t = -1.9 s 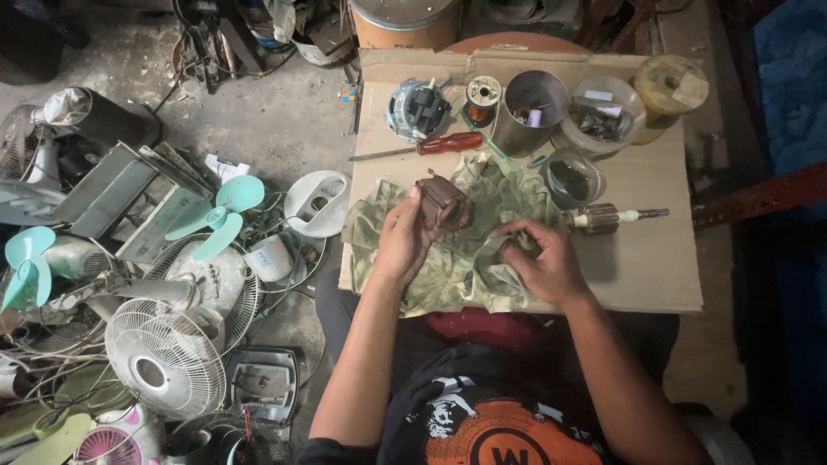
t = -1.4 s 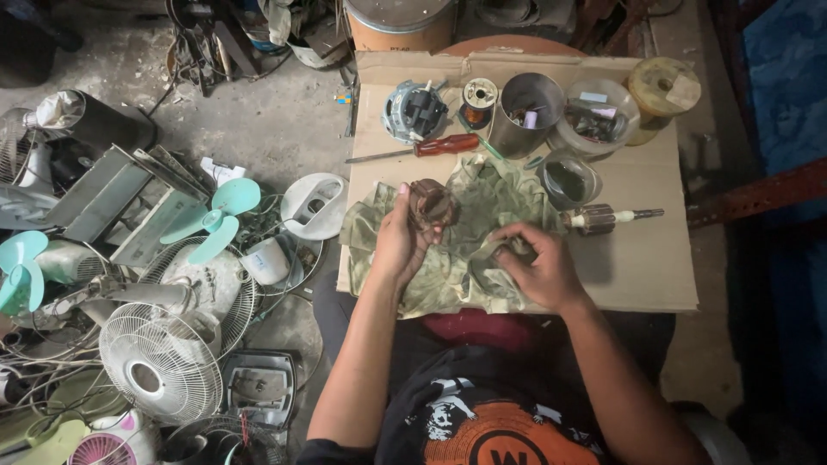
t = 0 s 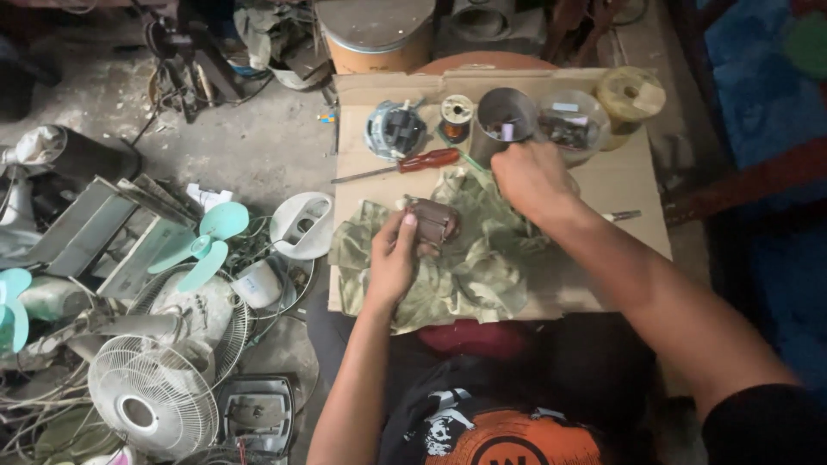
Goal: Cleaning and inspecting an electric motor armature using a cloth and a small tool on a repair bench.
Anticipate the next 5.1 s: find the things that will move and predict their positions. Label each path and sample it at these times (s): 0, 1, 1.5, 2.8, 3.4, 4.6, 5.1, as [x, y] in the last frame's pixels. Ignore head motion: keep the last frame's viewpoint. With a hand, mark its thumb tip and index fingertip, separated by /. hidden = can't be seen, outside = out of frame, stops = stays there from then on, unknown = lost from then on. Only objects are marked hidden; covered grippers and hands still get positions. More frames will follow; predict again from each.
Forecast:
rusty brown motor stator: [433, 223] [418, 222] [418, 224] [433, 211] [439, 208] [458, 211] [458, 212]
small blue-grey sandpaper piece: hidden [562, 156] [556, 165] [545, 177] [542, 177] [477, 215] [477, 215]
left hand: [409, 218]/[419, 208] [398, 202]/[425, 214] [401, 201]/[423, 216] [411, 195]/[427, 208] [413, 201]/[432, 207] [440, 199]/[445, 210] [438, 198]/[446, 209]
right hand: [507, 169]/[512, 181] [563, 160]/[579, 160] [564, 185]/[555, 169] [556, 187]/[554, 177] [553, 186]/[557, 177] [483, 214]/[476, 211] [481, 212]/[477, 213]

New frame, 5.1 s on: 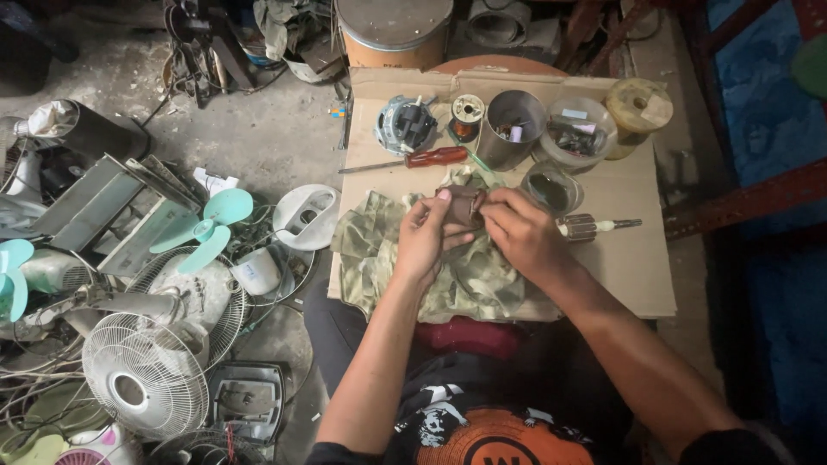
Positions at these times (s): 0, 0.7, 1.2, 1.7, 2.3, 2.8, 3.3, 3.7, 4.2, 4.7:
rusty brown motor stator: [463, 209] [461, 213] [464, 214] [448, 225] [431, 203] [420, 201] [441, 217] [453, 231] stops
small blue-grey sandpaper piece: [481, 213] [484, 215] [484, 209] [475, 210] [482, 173] [457, 166] stops
left hand: [444, 194]/[451, 206] [447, 206]/[459, 198] [451, 202]/[458, 226] [439, 202]/[453, 227] [413, 202]/[425, 209] [393, 199]/[414, 208] [423, 219]/[439, 195] [451, 249]/[446, 199] [461, 215]/[458, 214] [460, 220]/[456, 220]
right hand: [485, 210]/[481, 212] [481, 211]/[487, 219] [492, 211]/[499, 219] [486, 222]/[488, 221] [494, 182]/[498, 178] [481, 233]/[475, 210] [510, 235]/[520, 243] [468, 245]/[470, 228] [474, 234]/[481, 243] [473, 230]/[484, 224]

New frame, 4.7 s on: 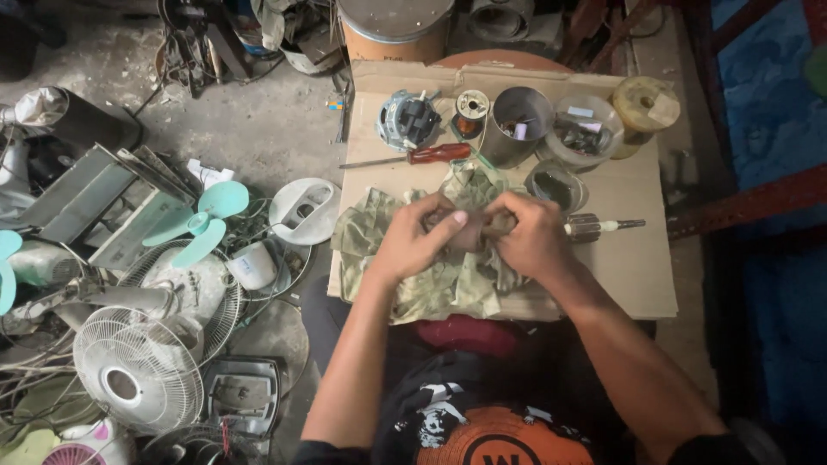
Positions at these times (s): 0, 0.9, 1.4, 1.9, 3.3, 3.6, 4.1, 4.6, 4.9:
rusty brown motor stator: [460, 229] [463, 225] [464, 234] [462, 226] [465, 238] [466, 236] [421, 234] [431, 246] [441, 227]
left hand: [465, 218]/[460, 218] [478, 245]/[467, 198] [473, 194]/[476, 231] [480, 227]/[469, 205] [476, 231]/[470, 220] [475, 240]/[462, 218] [410, 200]/[440, 213] [426, 217]/[452, 226] [418, 202]/[439, 212]
right hand: [477, 227]/[488, 222] [486, 220]/[480, 207] [484, 217]/[476, 213] [472, 229]/[473, 213] [480, 243]/[461, 215] [496, 244]/[465, 213] [502, 229]/[505, 224] [500, 232]/[504, 224] [504, 247]/[500, 199]

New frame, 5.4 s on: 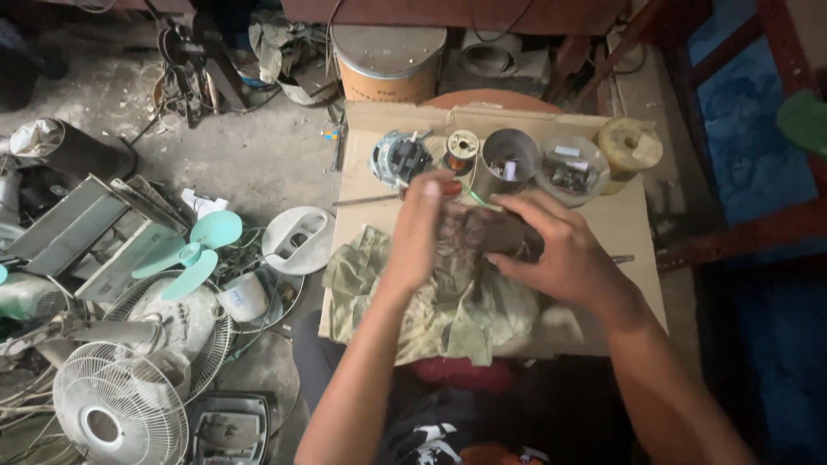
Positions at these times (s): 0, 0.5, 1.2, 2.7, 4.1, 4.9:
rusty brown motor stator: [499, 234] [466, 185] [417, 201] stops
motor armature with shaft: [602, 261] [602, 261] [602, 261] [591, 271] [435, 254] [457, 247]
small blue-grey sandpaper piece: [450, 200] [450, 200] [450, 200] [450, 200] [445, 205] [553, 208]
left hand: [429, 186]/[450, 175] [389, 229]/[396, 217] [387, 231]/[380, 213] [599, 303]/[597, 287] [427, 258]/[419, 246] [450, 264]/[436, 238]
right hand: [494, 256]/[490, 198] [450, 199]/[473, 164] [423, 215]/[421, 176] [644, 272]/[650, 262] [446, 207]/[447, 210] [547, 218]/[544, 199]

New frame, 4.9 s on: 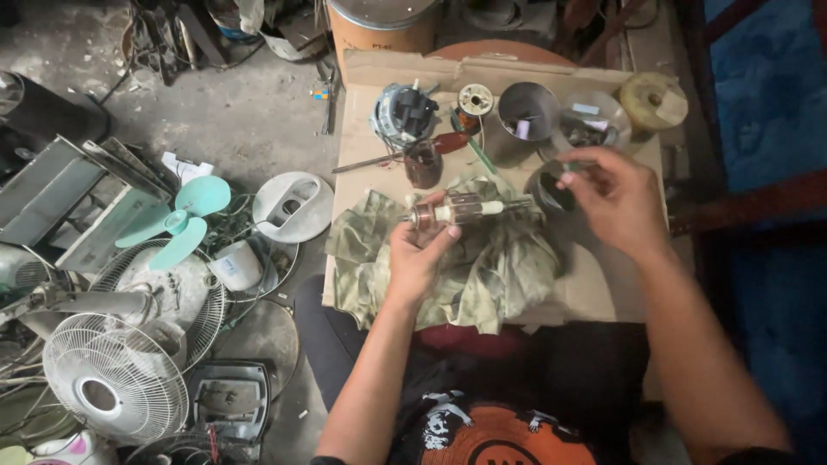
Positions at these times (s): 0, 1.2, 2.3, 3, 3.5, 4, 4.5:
motor armature with shaft: [468, 208] [472, 219] [473, 223] stops
small blue-grey sandpaper piece: [570, 167] [563, 196] [520, 234] [529, 235] [514, 231] stops
left hand: [460, 227]/[444, 199] [454, 206]/[453, 218] [466, 221]/[457, 212] [465, 235]/[447, 213] [463, 231]/[445, 209] stops
right hand: [568, 176]/[565, 155] [574, 199]/[568, 187] [521, 247]/[515, 234] [527, 246]/[530, 244] [511, 242]/[512, 245] [518, 240]/[519, 242] [514, 245]/[522, 251]

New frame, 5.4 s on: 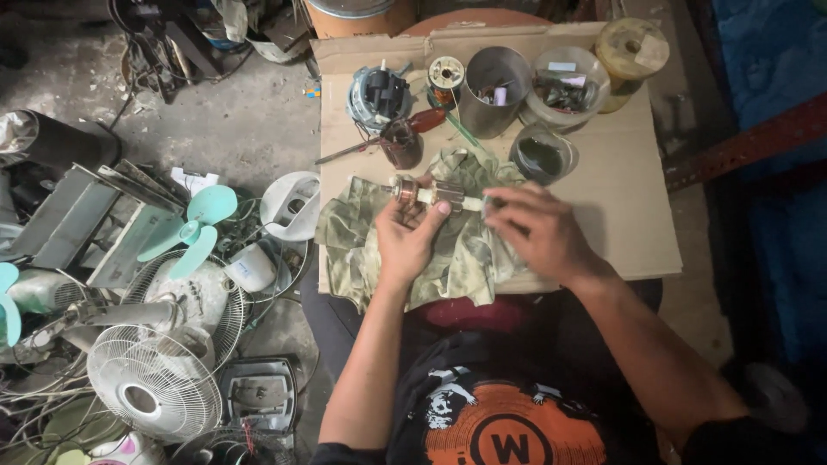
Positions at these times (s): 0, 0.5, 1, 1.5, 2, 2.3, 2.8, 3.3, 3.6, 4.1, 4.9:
motor armature with shaft: [450, 198] [450, 199] [449, 201] [449, 204] [445, 203] [444, 202] [443, 203] [447, 201] [442, 199] [439, 197] [424, 199]
small blue-grey sandpaper piece: [490, 204] [499, 197] [500, 197] [496, 200] [492, 208] [492, 205] [497, 195] [494, 203] [490, 204] [504, 190] [564, 148]
left hand: [446, 205]/[429, 183] [448, 206]/[428, 183] [449, 207]/[422, 188] [451, 220]/[428, 175] [445, 216]/[427, 182] [444, 217]/[425, 183] [444, 217]/[424, 183] [446, 210]/[423, 184] [441, 201]/[423, 185] [433, 199]/[419, 186] [406, 186]/[410, 177]
right hand: [487, 216]/[493, 220] [497, 206]/[503, 211] [500, 209]/[509, 211] [494, 211]/[503, 216] [493, 224]/[497, 227] [495, 213]/[503, 219] [497, 206]/[502, 210] [493, 216]/[500, 221] [492, 217]/[497, 219] [504, 200]/[511, 205] [565, 161]/[563, 143]

